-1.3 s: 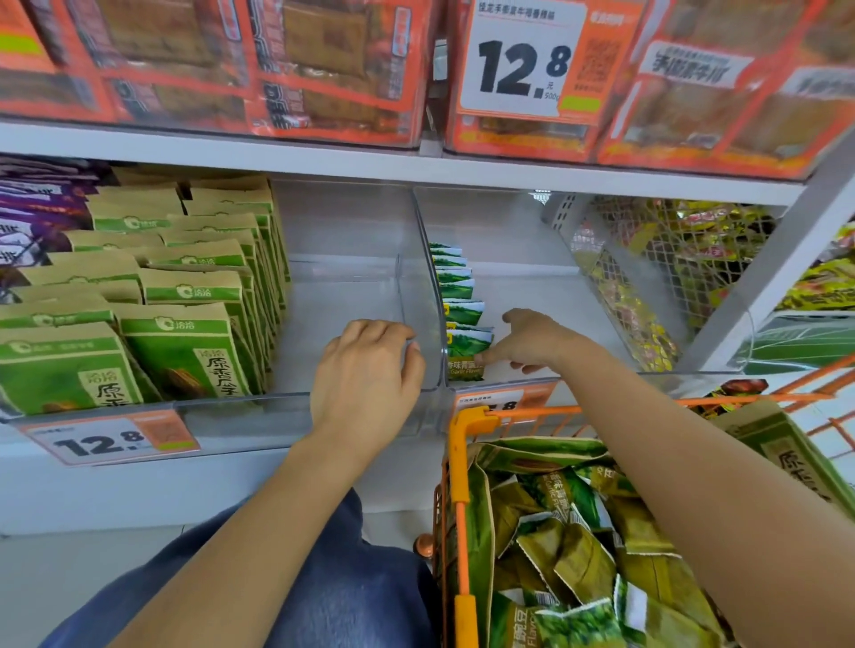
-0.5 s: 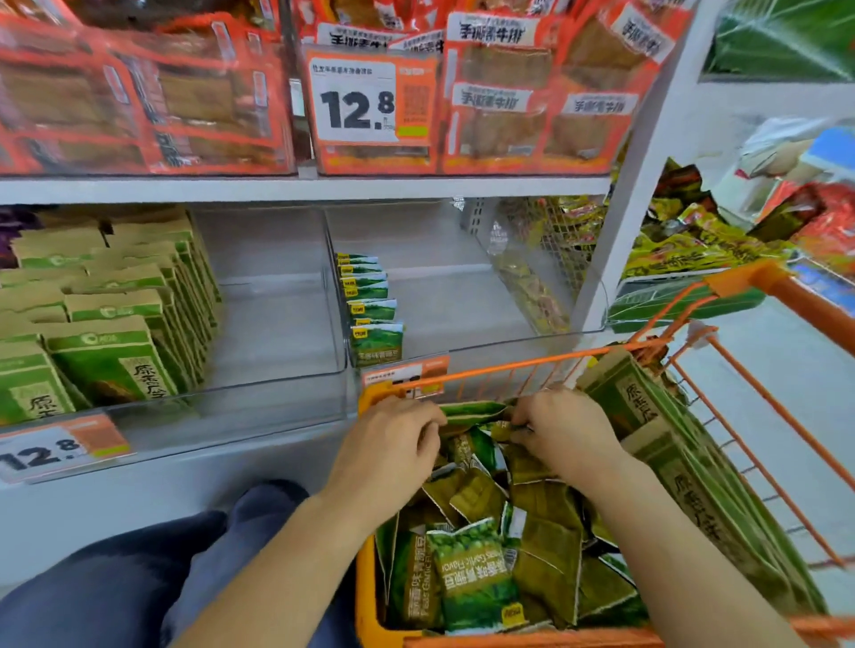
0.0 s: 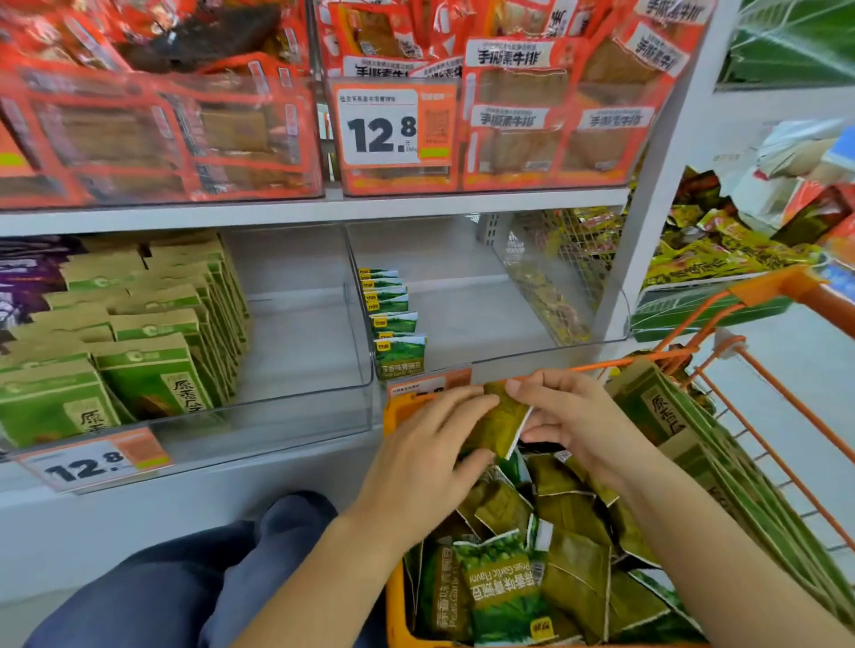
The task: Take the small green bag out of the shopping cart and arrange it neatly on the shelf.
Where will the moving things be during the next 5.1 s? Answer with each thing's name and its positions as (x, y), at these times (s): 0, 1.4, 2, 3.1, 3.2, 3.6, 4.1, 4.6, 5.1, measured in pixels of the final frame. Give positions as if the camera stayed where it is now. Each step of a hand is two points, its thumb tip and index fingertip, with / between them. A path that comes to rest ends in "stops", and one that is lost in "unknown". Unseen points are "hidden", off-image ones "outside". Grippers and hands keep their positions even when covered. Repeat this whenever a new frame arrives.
small green pea snack bag: (498, 421) (406, 361) (403, 365) (410, 367) (410, 367) (410, 367) hidden hidden hidden
small green pea snack bag: hidden hidden hidden (500, 437) (482, 425) (469, 407) (407, 367) stops
left hand: (500, 447)/(504, 390) (349, 370)/(338, 356) (348, 373)/(347, 368) (476, 415)/(484, 420) (457, 403)/(460, 408) (397, 353)/(390, 326) (346, 363)/(334, 351) (345, 364)/(340, 360) (338, 364)/(339, 380)
right hand: (504, 383)/(507, 401) (412, 376)/(433, 370) (421, 372)/(435, 371) (535, 331)/(491, 359) (523, 344)/(478, 373) (478, 404)/(465, 393) (417, 374)/(422, 367) (406, 370)/(416, 361) (410, 376)/(436, 377)

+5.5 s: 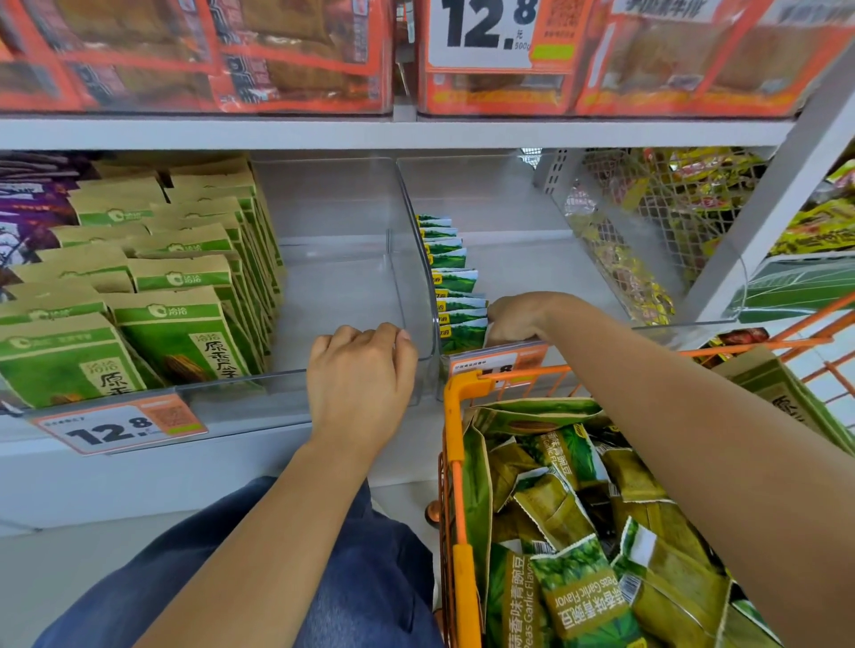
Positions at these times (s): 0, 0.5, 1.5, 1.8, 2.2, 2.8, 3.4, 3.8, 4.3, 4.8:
small green pea snack bag: (584, 597) (584, 597) (558, 403) (598, 368) (480, 326) (465, 339) (459, 339) (469, 343) stops
small green pea snack bag: hidden (553, 513) (553, 513) (553, 513) (553, 513) (553, 513) (553, 513) (553, 513) (553, 513) (586, 420)
left hand: (393, 333)/(388, 362) (406, 315)/(395, 303) (546, 407)/(531, 401) (488, 351)/(478, 337) (393, 340)/(377, 334) (390, 341)/(380, 332) (393, 343)/(387, 339) (391, 343)/(390, 347) (519, 498)/(585, 490) (555, 393)/(572, 403)
right hand: (487, 341)/(486, 342) (514, 303)/(520, 300) (601, 366)/(554, 389) (602, 377)/(599, 370) (484, 329)/(486, 303) (475, 341)/(458, 326) (474, 334)/(459, 327) (463, 330)/(509, 335) (588, 386)/(595, 401) (624, 363)/(592, 419)

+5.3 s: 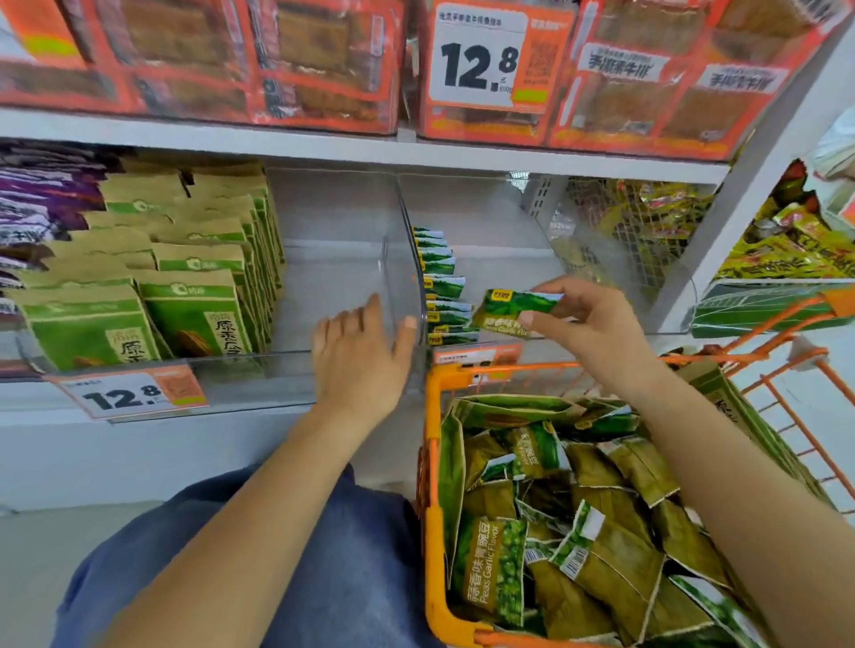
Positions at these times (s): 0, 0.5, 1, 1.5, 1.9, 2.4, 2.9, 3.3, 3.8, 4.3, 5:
small green pea snack bag: (516, 314) (452, 337) (450, 346) (443, 344) stops
small green pea snack bag: (490, 566) (490, 566) (490, 566) (490, 566) (490, 566) (490, 566) (490, 566) (490, 566) (537, 436) (539, 407) (538, 275)
left hand: (405, 312)/(376, 293) (408, 323)/(379, 290) (409, 328)/(379, 298) (409, 327)/(383, 302) (431, 338)/(409, 344) (416, 337)/(401, 344) (419, 336)/(401, 338) (512, 483)/(533, 464) (519, 389)/(505, 399) (517, 410)/(517, 388) (425, 267)/(413, 239)
right hand: (518, 316)/(524, 303) (459, 336)/(463, 340) (439, 355)/(459, 369) (474, 287)/(481, 329) (455, 282)/(464, 314) (452, 265)/(453, 295) (466, 249)/(462, 282) (544, 432)/(542, 439) (555, 420)/(529, 429) (565, 407)/(565, 421) (537, 283)/(540, 280)

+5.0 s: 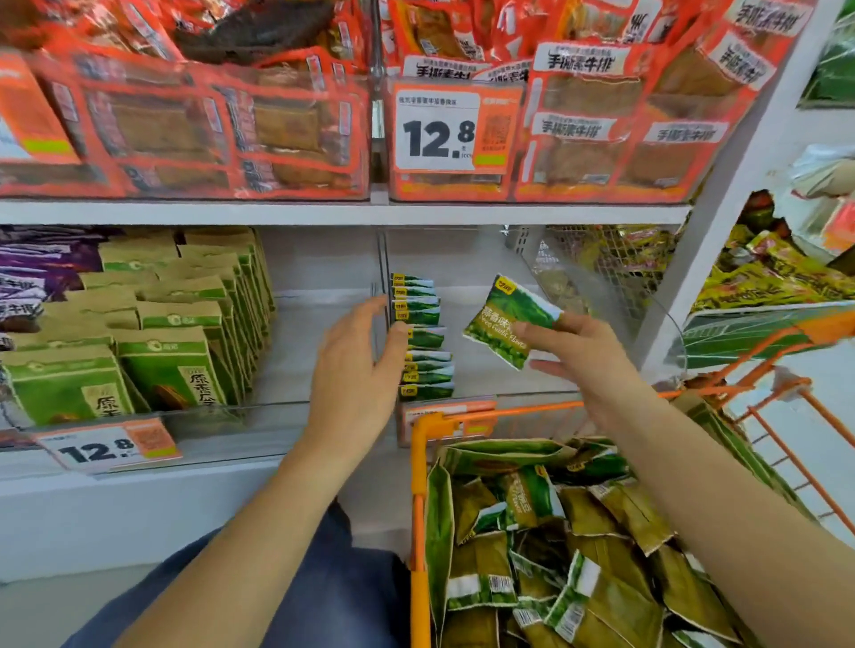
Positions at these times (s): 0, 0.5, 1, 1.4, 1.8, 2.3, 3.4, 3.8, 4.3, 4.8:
small green pea snack bag: (513, 322) (453, 311) (451, 292) (449, 282) stops
small green pea snack bag: (604, 608) (604, 608) (604, 608) (604, 608) (604, 608) (597, 573) (518, 316) (457, 298) (449, 295) (449, 295)
small green pea snack bag: (635, 513) (635, 513) (635, 513) (635, 513) (635, 513) (635, 513) (635, 513) (635, 513) (635, 513) (617, 496)
left hand: (403, 320)/(391, 293) (371, 319)/(383, 305) (377, 316)/(390, 298) (374, 315)/(373, 294) (545, 483)/(571, 481) (609, 580)/(617, 559) (406, 322)/(383, 305) (408, 332)/(396, 301) (410, 324)/(384, 297) (503, 450)/(514, 411)
right hand: (514, 328)/(518, 325) (449, 311)/(461, 309) (458, 296)/(464, 297) (475, 288)/(491, 307) (545, 378)/(557, 413) (559, 407)/(560, 429) (510, 325)/(517, 307) (463, 301)/(471, 294) (479, 291)/(494, 277) (616, 555)/(603, 472)

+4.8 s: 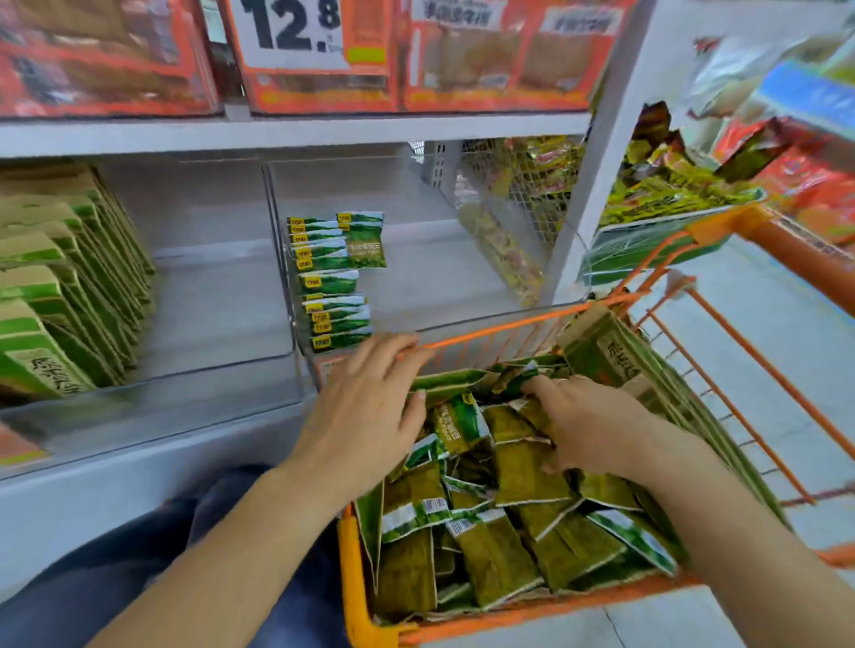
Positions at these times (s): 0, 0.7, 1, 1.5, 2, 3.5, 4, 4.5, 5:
small green pea snack bag: (537, 413) (434, 398) (416, 289) (378, 251) (373, 249) stops
small green pea snack bag: hidden hidden hidden hidden hidden (483, 353) (410, 342) (399, 239) (375, 262)
left hand: (423, 388)/(432, 348) (430, 390)/(430, 383) (314, 304)/(286, 264) (300, 314)/(285, 291) (302, 313)/(288, 289) (398, 362)/(389, 316) (423, 342)/(419, 329) (404, 256)/(387, 230) (373, 261)/(355, 237)
right hand: (538, 465)/(524, 393) (433, 371)/(439, 349) (420, 294)/(423, 281) (370, 252)/(383, 240) (363, 264)/(376, 250) (498, 332)/(511, 344) (424, 301)/(443, 313) (446, 299)/(452, 281) (457, 299)/(461, 331)

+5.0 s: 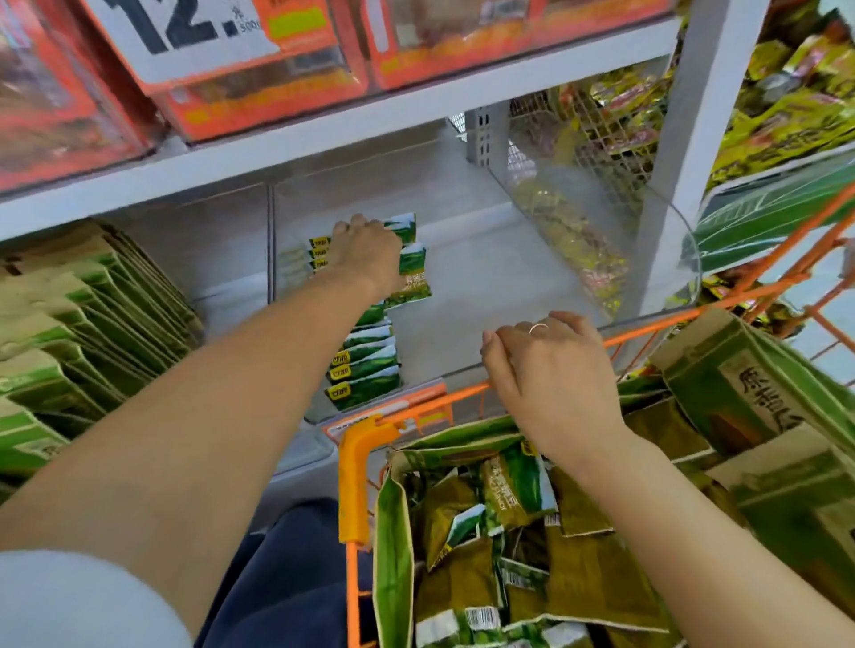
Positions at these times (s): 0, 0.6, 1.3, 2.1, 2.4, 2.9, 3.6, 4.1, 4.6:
small green pea snack bag: (409, 275) (410, 274) (358, 314) stops
small green pea snack bag: (514, 488) (514, 488) (505, 488) (406, 413) (458, 386) (427, 266) (419, 294) (390, 325) (390, 325)
small green pea snack bag: (452, 516) (452, 516) (452, 516) (452, 516) (452, 516) (452, 516) (452, 516) (438, 523) (468, 473)
left hand: (406, 274)/(385, 248) (412, 272)/(386, 218) (407, 443)/(415, 395) (429, 405)/(426, 381) (467, 388)/(463, 358) (420, 267)/(402, 233) (411, 263)/(399, 217) (397, 447)/(415, 418) (473, 474)/(469, 444)
right hand: (497, 324)/(511, 361) (496, 326)/(508, 365) (527, 517)/(506, 435) (466, 389)/(453, 385) (471, 391)/(486, 399) (491, 389)/(501, 347) (465, 405)/(465, 379) (437, 509)/(411, 489) (443, 410)/(471, 411)

